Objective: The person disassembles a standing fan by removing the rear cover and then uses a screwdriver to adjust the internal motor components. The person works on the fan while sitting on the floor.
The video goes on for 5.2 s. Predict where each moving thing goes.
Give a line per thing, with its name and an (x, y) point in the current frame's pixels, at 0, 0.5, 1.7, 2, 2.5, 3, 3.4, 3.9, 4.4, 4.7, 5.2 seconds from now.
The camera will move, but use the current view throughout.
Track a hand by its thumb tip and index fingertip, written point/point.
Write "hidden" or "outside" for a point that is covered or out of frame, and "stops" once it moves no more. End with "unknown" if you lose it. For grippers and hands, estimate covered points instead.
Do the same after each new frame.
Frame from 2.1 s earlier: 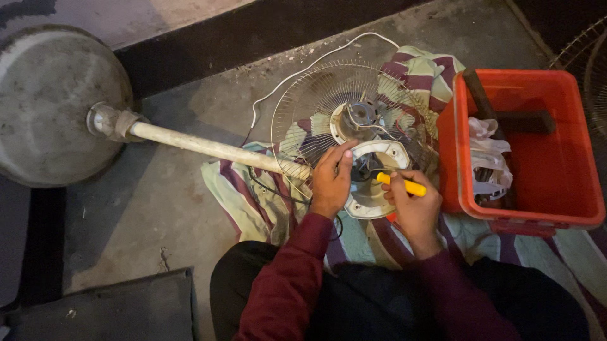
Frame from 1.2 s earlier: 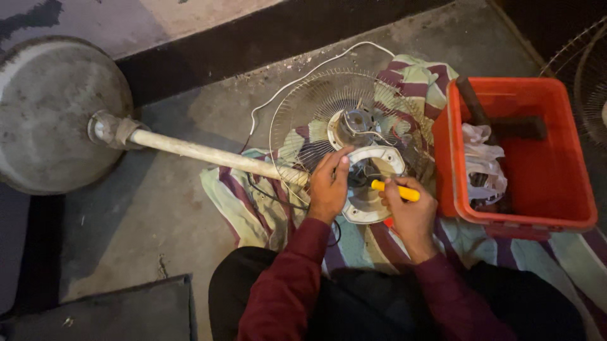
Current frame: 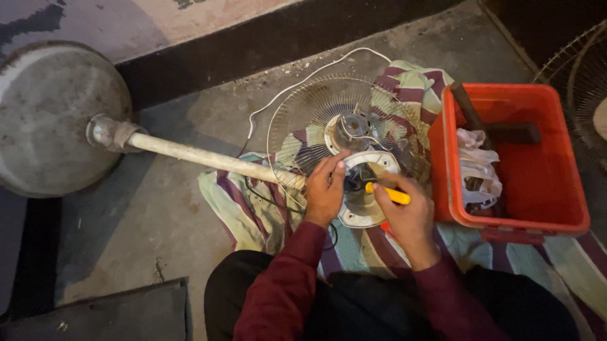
yellow-handled screwdriver: (387, 193) (385, 185) (385, 191) (384, 190) (384, 188) (389, 187) (389, 188) (388, 188) (384, 189) (379, 192) (372, 190)
right hand: (378, 188)/(389, 174) (391, 182)/(398, 175) (394, 185)/(397, 181) (394, 183)/(396, 181) (396, 183)/(397, 181) (403, 181)/(403, 180) (402, 182)/(403, 181) (401, 182)/(402, 181) (385, 182)/(394, 177) (373, 188)/(382, 182) (367, 194)/(372, 185)

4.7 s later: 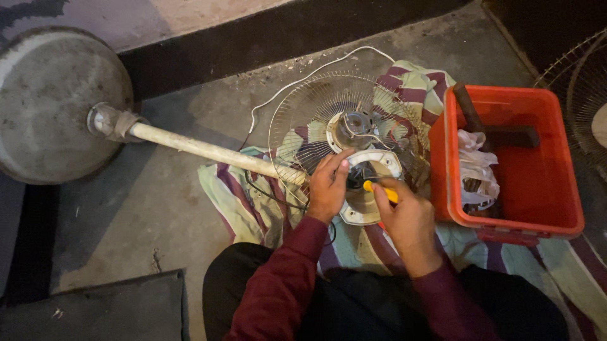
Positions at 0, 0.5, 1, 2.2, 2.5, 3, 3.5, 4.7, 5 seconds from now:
right hand: (376, 186)/(384, 181) (369, 192)/(375, 184) (372, 188)/(386, 175) (379, 188)/(383, 166) (376, 194)/(368, 179) (386, 187)/(393, 178) (380, 186)/(386, 166) (385, 196)/(383, 178) (394, 189)/(412, 165)

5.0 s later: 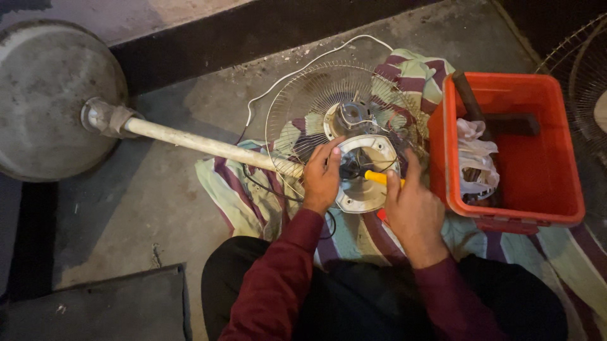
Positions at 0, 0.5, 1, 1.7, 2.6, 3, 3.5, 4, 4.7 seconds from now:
yellow-handled screwdriver: (381, 178) (381, 177) (375, 178) (428, 174) (401, 187) (401, 187) (402, 187) (358, 177) (457, 190)
left hand: (337, 148)/(341, 138) (338, 149)/(342, 137) (340, 149)/(345, 138) (340, 149)/(345, 139) (340, 150)/(346, 139) (341, 149)/(346, 139) (342, 150)/(348, 139) (342, 149)/(348, 138) (350, 156)/(345, 141)
right hand: (391, 180)/(409, 155) (386, 172)/(400, 151) (383, 174)/(384, 162) (406, 170)/(412, 154) (355, 175)/(359, 178) (355, 176)/(358, 179) (354, 176)/(359, 178) (356, 179)/(354, 171) (462, 161)/(453, 154)

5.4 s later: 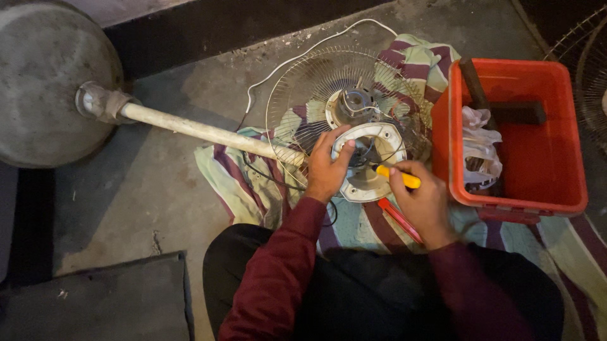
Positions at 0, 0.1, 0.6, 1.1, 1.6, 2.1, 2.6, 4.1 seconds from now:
yellow-handled screwdriver: (396, 176) (397, 175) (398, 174) (399, 173) (400, 172) (395, 169) (391, 169) (394, 161)
right hand: (393, 170)/(397, 165) (394, 169)/(396, 165) (395, 168)/(397, 166) (396, 167)/(398, 166) (397, 167)/(398, 166) (385, 170)/(404, 158) (389, 168)/(400, 163) (400, 165)/(408, 154)

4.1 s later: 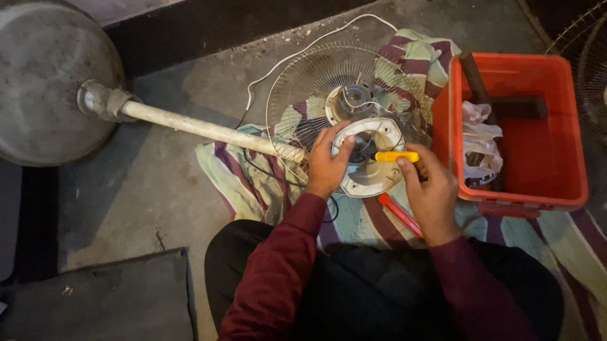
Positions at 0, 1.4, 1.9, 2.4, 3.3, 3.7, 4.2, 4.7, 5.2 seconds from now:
right hand: (401, 161)/(409, 149) (404, 161)/(409, 133) (404, 165)/(401, 151) (406, 157)/(406, 152) (403, 159)/(407, 155) (410, 164)/(408, 147) (414, 161)/(412, 155) (416, 158)/(419, 148) (403, 161)/(410, 143)

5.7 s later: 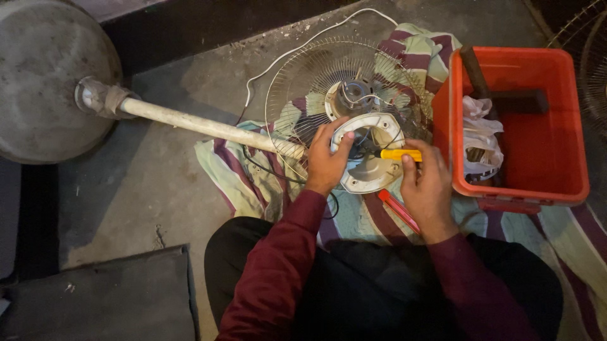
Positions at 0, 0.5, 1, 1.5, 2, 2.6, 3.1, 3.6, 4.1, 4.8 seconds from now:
right hand: (407, 156)/(410, 141) (405, 154)/(419, 148) (405, 154)/(420, 147) (404, 154)/(420, 147) (404, 154)/(420, 148) (403, 155)/(417, 145) (404, 154)/(412, 147) (407, 153)/(420, 157) (400, 156)/(415, 160) (399, 161)/(413, 130)

